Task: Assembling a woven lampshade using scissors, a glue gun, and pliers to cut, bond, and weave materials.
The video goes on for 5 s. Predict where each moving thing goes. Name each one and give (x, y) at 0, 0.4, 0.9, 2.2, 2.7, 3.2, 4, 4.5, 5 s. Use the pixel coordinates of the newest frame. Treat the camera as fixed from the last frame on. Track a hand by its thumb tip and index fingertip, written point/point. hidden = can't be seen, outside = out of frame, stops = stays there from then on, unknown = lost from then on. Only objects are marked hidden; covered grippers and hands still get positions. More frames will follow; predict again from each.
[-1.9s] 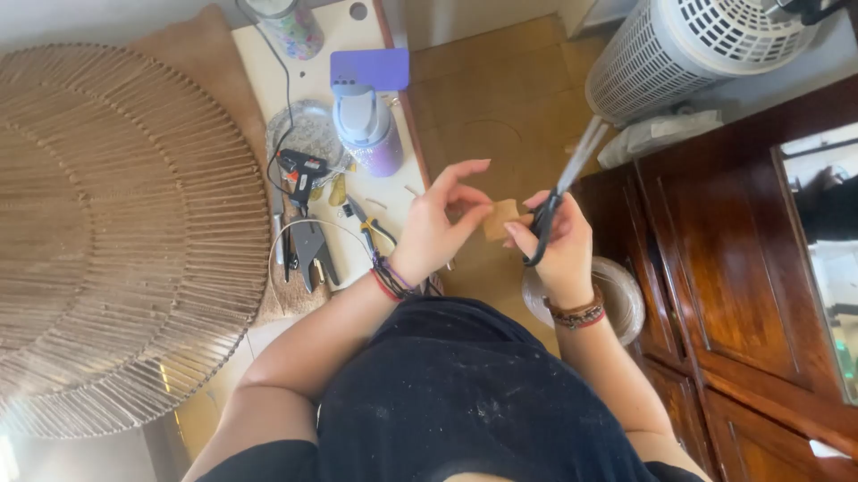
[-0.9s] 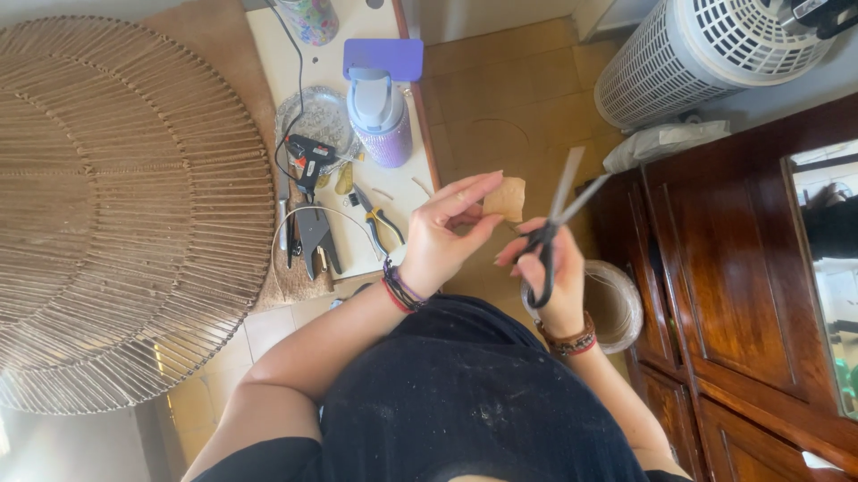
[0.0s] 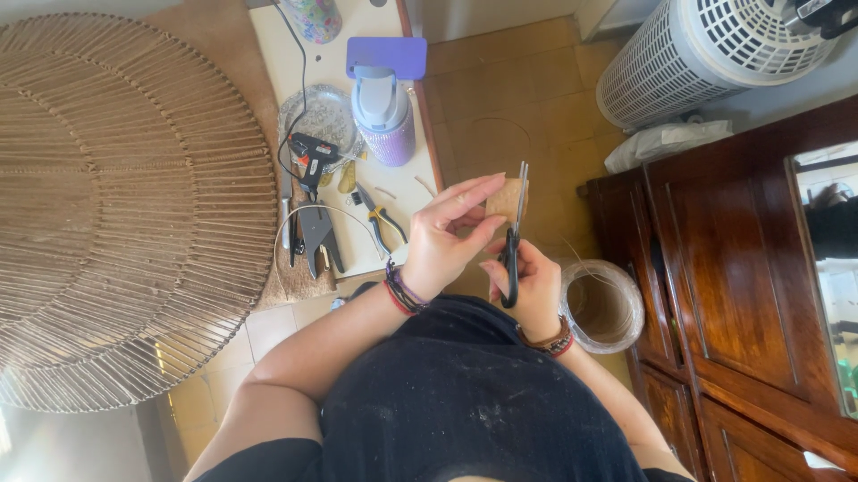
black-handled scissors: (515, 234) (538, 224) (555, 249) (599, 246) (569, 236) (562, 232) (543, 210) (508, 216) (515, 210)
small brown paper piece: (505, 198) (505, 195) (524, 218) (522, 211) (529, 222) (525, 220) (480, 196) (473, 198) (466, 199)
left hand: (503, 217)/(498, 178) (492, 209)/(498, 173) (505, 241)/(530, 194) (504, 222)/(524, 194) (513, 235)/(530, 205) (511, 233)/(526, 202) (472, 210)/(476, 172) (417, 194)/(412, 188) (452, 198)/(435, 160)
right hand: (483, 261)/(490, 252) (510, 254)/(507, 234) (559, 299)/(553, 267) (613, 295)/(586, 270) (579, 283)/(557, 254) (574, 279)/(552, 249) (546, 251)/(547, 226) (507, 249)/(513, 229) (522, 259)/(524, 236)

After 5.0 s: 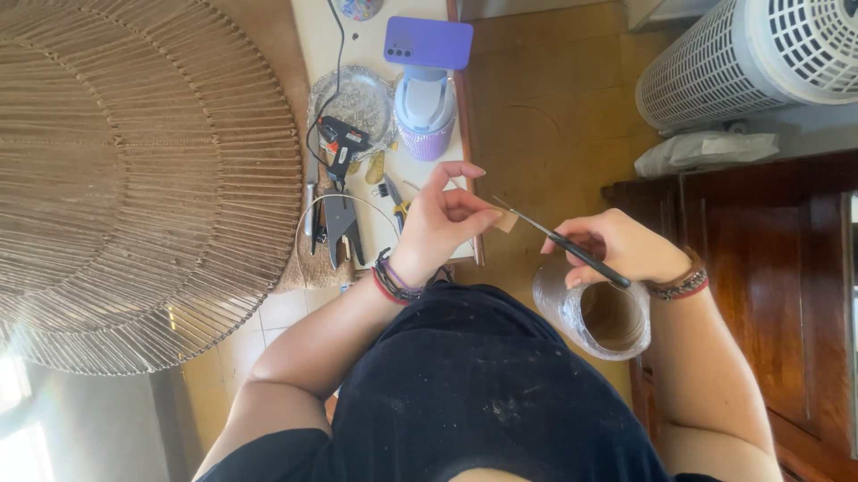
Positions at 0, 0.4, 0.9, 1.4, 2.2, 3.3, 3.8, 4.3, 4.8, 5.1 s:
black-handled scissors: (556, 238) (552, 237) (564, 238) (568, 239) (496, 227) (448, 215) stops
small brown paper piece: (505, 221) (514, 227) (535, 230) (542, 232) (434, 197) stops
length of tan paper cord: hidden hidden hidden hidden hidden hidden (595, 252) (571, 282) (518, 367) (439, 350)
left hand: (490, 217)/(477, 175) (499, 220)/(488, 182) (518, 220)/(508, 189) (532, 222)/(520, 195) (422, 188)/(418, 182) (570, 282)/(577, 277) (608, 288)/(611, 285) (594, 324)/(584, 320) (501, 356)/(505, 342) (369, 340)/(365, 349)
right hand: (557, 289)/(560, 262) (550, 284)/(557, 252) (562, 286)/(569, 253) (565, 282)/(576, 256) (490, 253)/(499, 230) (586, 297)/(585, 292) (578, 277)/(588, 271) (603, 328)/(598, 318) (549, 377)/(553, 377) (512, 384)/(513, 379)

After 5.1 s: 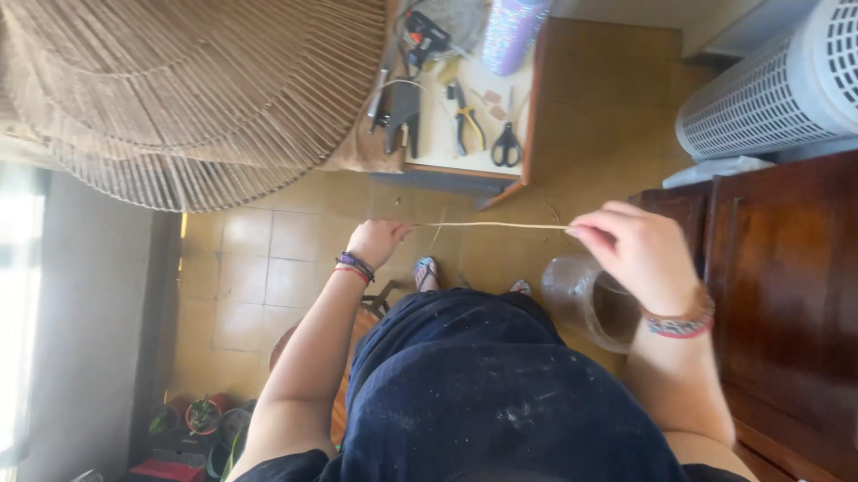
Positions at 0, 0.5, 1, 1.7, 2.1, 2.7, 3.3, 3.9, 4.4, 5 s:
length of tan paper cord: (489, 225) (463, 207) (463, 183) (475, 220) (477, 223) (474, 210) (467, 202) (473, 222) (476, 215) (456, 176)
left hand: (411, 224)/(401, 238) (371, 204)/(356, 217) (359, 195)/(357, 203) (465, 222)/(470, 217) (480, 235)/(490, 216) (375, 218)/(399, 208) (402, 226)/(423, 205) (469, 224)/(483, 216) (463, 246)/(482, 208) (435, 188)/(449, 195)
right hand: (575, 230)/(575, 230) (550, 211)/(557, 210) (530, 197)/(539, 196) (488, 214)/(495, 217) (487, 219)/(495, 221) (539, 216)/(551, 215) (511, 217)/(520, 216) (484, 217)/(491, 218) (486, 210)/(490, 211) (504, 160)/(519, 136)

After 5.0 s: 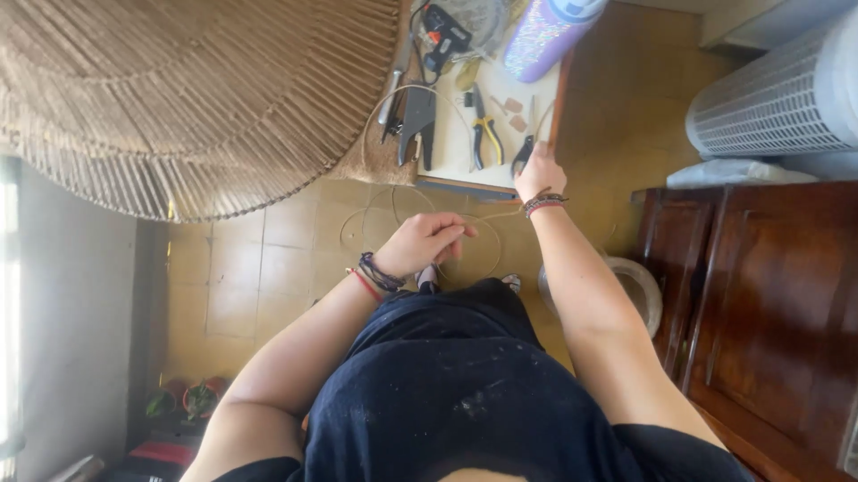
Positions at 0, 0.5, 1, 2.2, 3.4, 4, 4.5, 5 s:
black-handled scissors: (527, 142) (524, 142) (574, 229) (573, 276) (509, 150) (521, 159) stops
length of tan paper cord: (480, 218) (463, 209) (485, 200) (561, 252) (485, 146) (436, 98) (263, 77) (77, 69)
yellow and black pliers: (483, 127) (483, 127) (483, 127) (483, 127) (483, 127) (482, 127) (490, 120) (297, 113)
left hand: (457, 230)/(471, 237) (445, 221)/(457, 221) (461, 210)/(473, 205) (543, 250)/(563, 255) (477, 156)/(494, 148) (432, 112)/(450, 99) (253, 98)/(274, 102) (68, 86)/(92, 88)
right hand: (519, 174)/(536, 150) (515, 166)/(535, 156) (549, 268)/(554, 234) (538, 300)/(548, 273) (513, 171)/(519, 158) (474, 167)/(494, 111) (468, 147)/(494, 157) (291, 145)/(283, 111)

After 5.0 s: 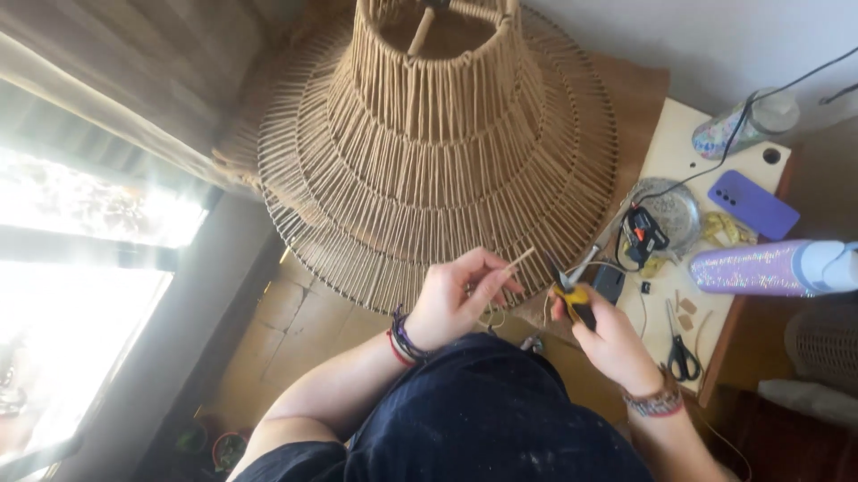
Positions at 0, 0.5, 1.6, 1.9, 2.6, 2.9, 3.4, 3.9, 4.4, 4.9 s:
length of tan paper cord: (513, 262) (504, 274) (523, 269) (524, 276) (530, 278) (530, 280) (528, 278) (537, 282) (547, 280) (572, 285)
yellow and black pliers: (568, 291) (544, 290) (553, 294) (549, 297) (551, 295) (555, 294) (553, 292) (562, 299) (567, 299) (593, 308)
left hand: (504, 273)/(513, 276) (497, 283)/(491, 284) (514, 278)/(513, 290) (520, 284)/(508, 290) (519, 290)/(520, 293) (518, 290)/(526, 285) (512, 293)/(521, 280) (533, 283)/(532, 290) (544, 283)/(546, 282) (568, 290)/(577, 283)
right hand: (565, 320)/(558, 285) (570, 298)/(558, 277) (574, 299)/(568, 288) (570, 301)/(562, 289) (571, 318)/(567, 285) (571, 317)/(570, 286) (574, 313)/(568, 281) (585, 306)/(582, 294) (578, 314)/(580, 297) (602, 324)/(604, 304)

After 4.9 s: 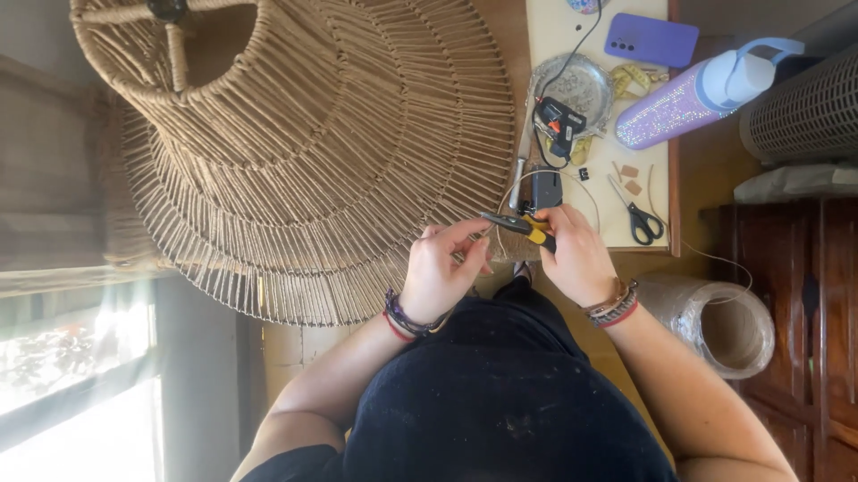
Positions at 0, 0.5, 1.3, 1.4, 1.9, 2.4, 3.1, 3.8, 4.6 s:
length of tan paper cord: (485, 233) (541, 212) (573, 163) (562, 165) (430, 200) (238, 186) (221, 137) (213, 134) (221, 132)
yellow and black pliers: (530, 230) (570, 226) (579, 194) stops
left hand: (483, 241)/(489, 228) (542, 220)/(553, 203) (565, 171)/(571, 179) (548, 175)/(558, 185) (430, 217)/(421, 208) (214, 198)/(221, 197) (192, 143)/(198, 141) (187, 139)/(194, 141) (205, 142)/(206, 136)
right hand: (545, 241)/(538, 221) (576, 238)/(569, 228) (584, 217)/(603, 198) (568, 196)/(572, 175) (435, 193)/(436, 189) (255, 178)/(258, 178) (261, 134)/(240, 123) (245, 139)/(226, 128) (241, 132)/(241, 136)

